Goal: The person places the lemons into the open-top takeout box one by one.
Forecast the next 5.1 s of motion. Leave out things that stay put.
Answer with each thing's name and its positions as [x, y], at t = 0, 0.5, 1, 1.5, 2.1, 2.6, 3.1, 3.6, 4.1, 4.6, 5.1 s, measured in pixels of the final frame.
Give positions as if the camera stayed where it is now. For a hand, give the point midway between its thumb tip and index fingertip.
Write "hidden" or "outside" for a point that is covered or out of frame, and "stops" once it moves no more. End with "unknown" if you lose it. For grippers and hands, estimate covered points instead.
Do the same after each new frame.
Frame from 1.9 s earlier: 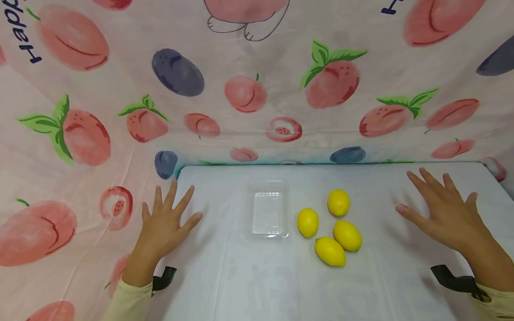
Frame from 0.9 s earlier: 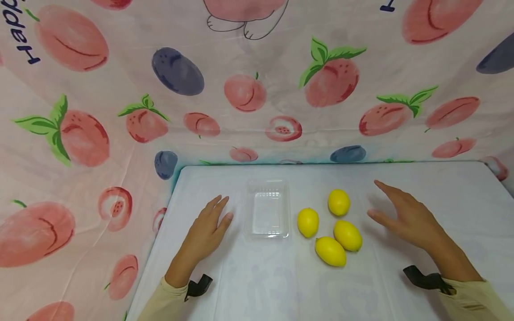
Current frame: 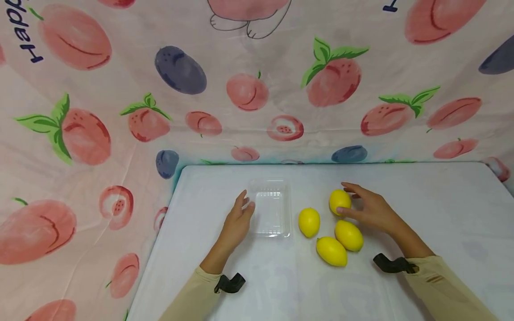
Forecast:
yellow lemon: [340, 202] [340, 203] [340, 204] [340, 204] [341, 200] [342, 197] [342, 198] [334, 193] [316, 192] [295, 187] [280, 186]
right hand: [340, 197] [335, 200] [336, 203] [336, 203] [338, 198] [339, 195] [338, 195] [330, 191] [312, 190] [290, 186] [275, 185]

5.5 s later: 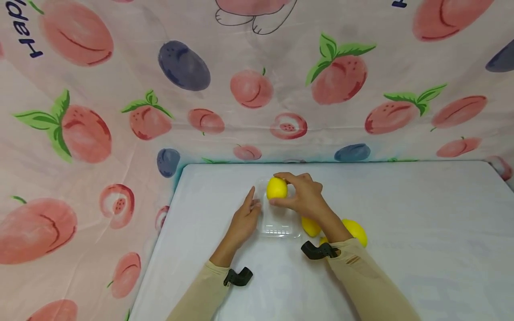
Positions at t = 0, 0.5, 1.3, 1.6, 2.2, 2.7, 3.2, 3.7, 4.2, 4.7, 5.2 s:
yellow lemon: [277, 189] [272, 192] [271, 196] stops
right hand: [273, 188] [268, 191] [267, 196] [266, 197] [270, 196] [269, 193] [275, 181] [305, 172] [336, 194] [350, 223] [348, 230]

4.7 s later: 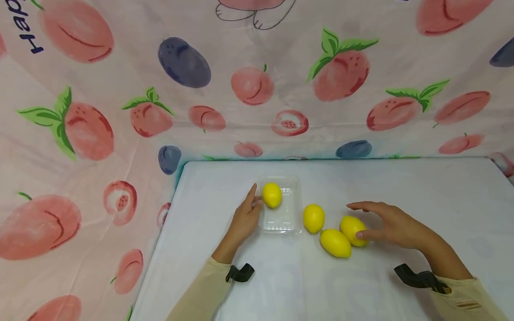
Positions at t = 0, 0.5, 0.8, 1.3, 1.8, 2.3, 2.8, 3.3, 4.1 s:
yellow lemon: [354, 231] [354, 230] [354, 230] [354, 232] [355, 231] [353, 226] [346, 221] [331, 213] [303, 200]
right hand: [351, 220] [349, 228] [349, 229] [350, 232] [351, 230] [349, 226] [342, 219] [327, 210] [300, 198]

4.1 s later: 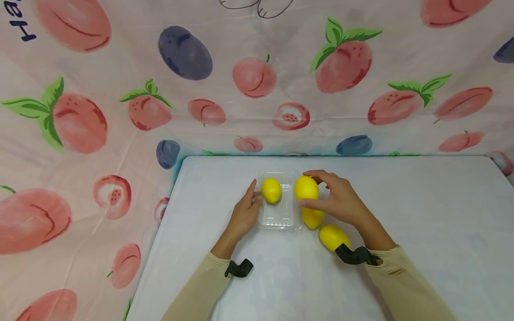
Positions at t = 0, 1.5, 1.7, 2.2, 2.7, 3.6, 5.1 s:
yellow lemon: [306, 190] [279, 204] [278, 205] [276, 207] [275, 210] stops
right hand: [303, 188] [275, 204] [274, 205] [273, 208] [274, 209] [273, 207] [305, 187]

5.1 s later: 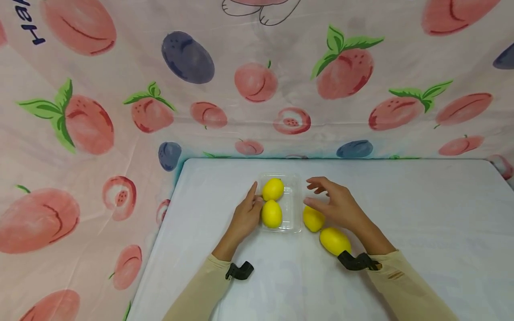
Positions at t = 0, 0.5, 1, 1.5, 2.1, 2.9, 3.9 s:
yellow lemon: [314, 218] [314, 218] [314, 218] [314, 218] [313, 218] [315, 200] [295, 181]
right hand: [305, 191] [314, 198] [314, 205] [312, 210] [311, 211] [312, 197] [293, 184]

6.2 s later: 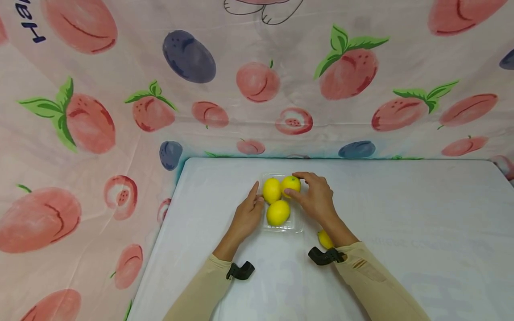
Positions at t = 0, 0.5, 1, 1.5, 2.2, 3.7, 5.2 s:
right hand: [290, 182] [290, 183] [291, 185] [291, 186] [294, 182] [323, 215] [325, 237]

